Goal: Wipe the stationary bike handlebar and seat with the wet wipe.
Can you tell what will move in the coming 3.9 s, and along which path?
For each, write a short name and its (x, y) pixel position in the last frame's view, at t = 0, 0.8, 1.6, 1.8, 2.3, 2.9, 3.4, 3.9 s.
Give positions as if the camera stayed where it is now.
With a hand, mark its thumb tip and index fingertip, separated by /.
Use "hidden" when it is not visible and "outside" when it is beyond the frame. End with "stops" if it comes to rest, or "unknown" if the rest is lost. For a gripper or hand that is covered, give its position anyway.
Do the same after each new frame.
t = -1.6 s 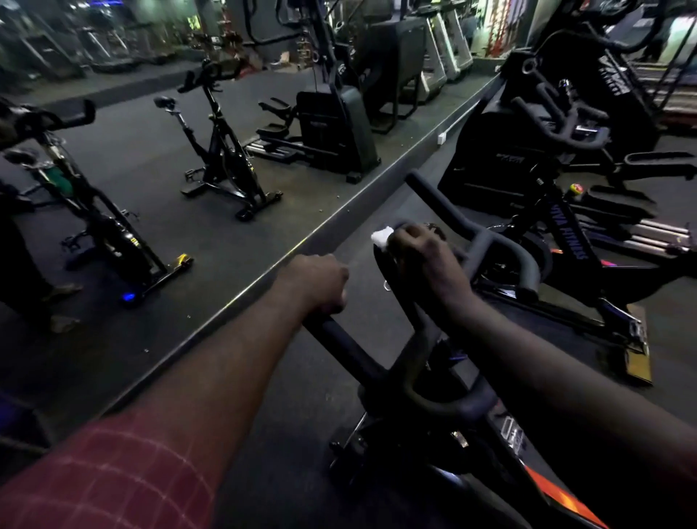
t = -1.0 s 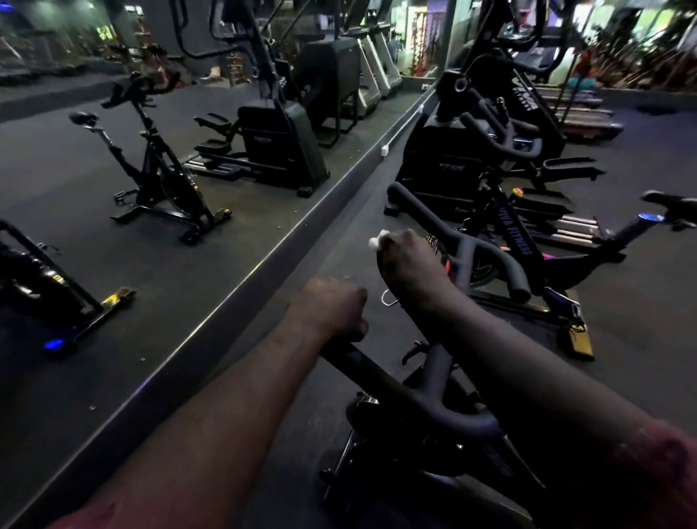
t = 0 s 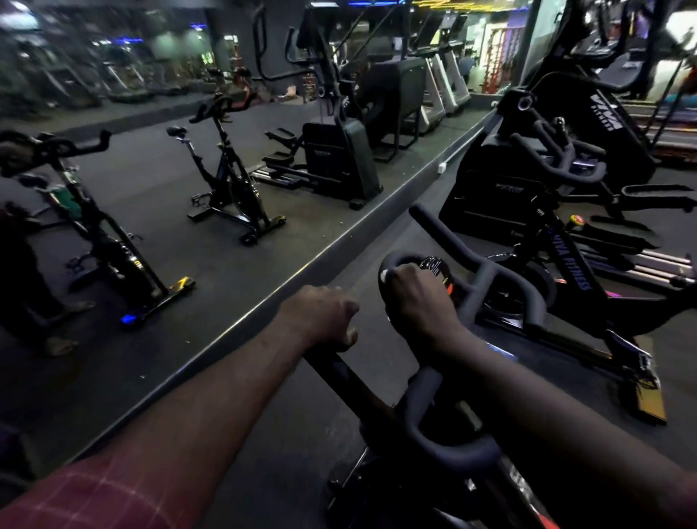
white wet wipe: (383, 275) (389, 303) (404, 303) (429, 341) (460, 326) (473, 348) (492, 355) (451, 296)
left hand: (358, 327)/(345, 312) (355, 316)/(333, 308) (356, 320)/(330, 315) (357, 319)/(334, 316) (356, 323)/(332, 319) (358, 322)/(330, 320) (350, 324)/(330, 320) (385, 251)/(391, 267)
right hand: (404, 293)/(399, 301) (395, 329)/(402, 339) (412, 322)/(398, 307) (442, 367)/(422, 357) (465, 363)/(450, 340) (475, 355)/(481, 356) (494, 360)/(510, 363) (465, 305)/(459, 292)

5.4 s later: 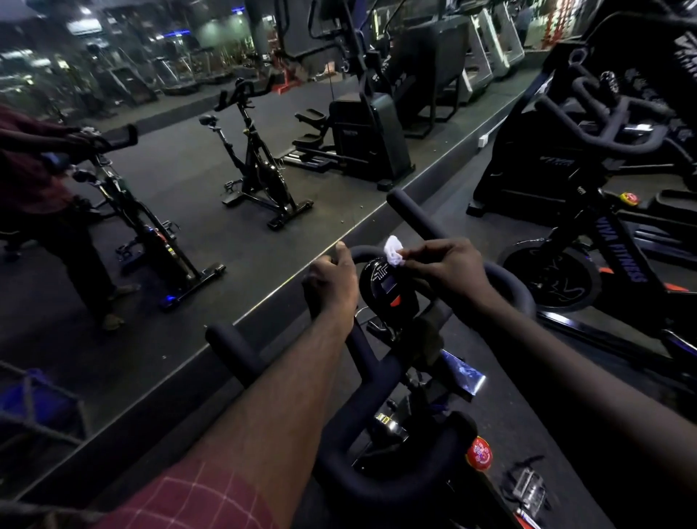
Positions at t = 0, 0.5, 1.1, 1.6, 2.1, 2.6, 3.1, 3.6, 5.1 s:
white wet wipe: (393, 251) (414, 279) (400, 279) (364, 266) (405, 305) (385, 271) (386, 262) (381, 274) (365, 247)
left hand: (337, 241)/(344, 267) (337, 242)/(345, 267) (337, 240)/(345, 267) (338, 240)/(348, 269) (339, 240)/(344, 269) (337, 241)/(343, 269) (339, 241)/(345, 269) (333, 245)/(344, 268) (333, 263)/(339, 273)
right hand: (395, 267)/(401, 255) (412, 294)/(415, 286) (401, 298)/(407, 285) (370, 288)/(371, 279) (411, 327)/(414, 314) (402, 291)/(393, 275) (400, 280)/(395, 270) (395, 287)/(394, 277) (361, 290)/(354, 290)

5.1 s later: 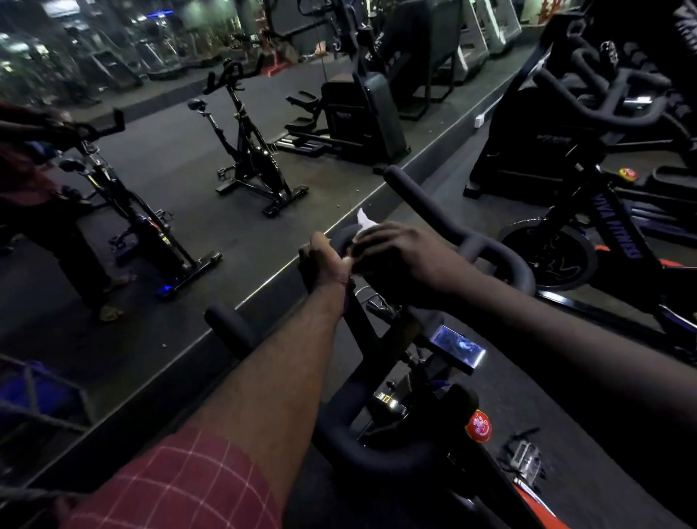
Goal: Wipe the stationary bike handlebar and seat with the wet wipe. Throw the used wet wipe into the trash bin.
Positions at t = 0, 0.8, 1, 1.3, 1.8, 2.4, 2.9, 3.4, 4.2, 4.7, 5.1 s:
white wet wipe: (365, 222) (418, 267) (394, 287) (348, 239) (414, 259) (382, 300) (609, 520) hidden hidden hidden hidden
left hand: (332, 240)/(339, 251) (329, 240)/(342, 249) (325, 236)/(342, 247) (325, 234)/(348, 250) (344, 223)/(345, 242) (346, 231)/(348, 229) (610, 449)/(585, 418) unknown
right hand: (361, 266)/(354, 266) (420, 279)/(415, 265) (396, 306)/(395, 299) (360, 263)/(354, 258) (413, 284)/(414, 268) (386, 317)/(385, 307) (637, 513)/(653, 522) unknown

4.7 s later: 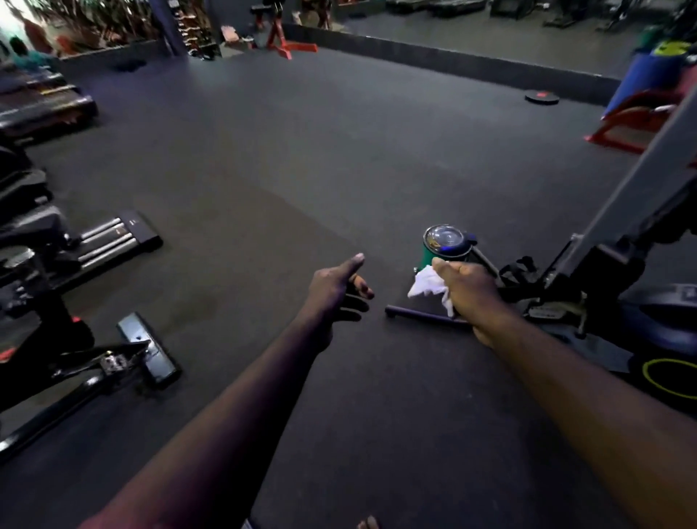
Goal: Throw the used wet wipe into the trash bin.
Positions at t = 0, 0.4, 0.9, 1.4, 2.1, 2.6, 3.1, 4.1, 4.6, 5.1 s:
white wet wipe: (430, 286) (380, 194) (367, 126) (409, 119) (454, 127) (465, 132) (467, 144) (461, 163) (449, 207) (452, 210)
left hand: (364, 257)/(368, 290) (342, 164)/(343, 185) (333, 106)/(333, 120) (392, 90)/(386, 101) (452, 101)/(443, 108) (471, 110)/(460, 115) (472, 124)/(460, 128) (473, 137)/(461, 141) (453, 176)/(447, 175) (454, 176)/(446, 177)
right hand: (433, 255)/(424, 280) (389, 186)/(385, 191) (375, 125)/(371, 121) (406, 119)/(416, 113) (455, 124)/(463, 126) (463, 131)/(471, 131) (467, 144)/(473, 144) (463, 164)/(465, 163) (450, 210)/(453, 207) (450, 211)/(452, 215)

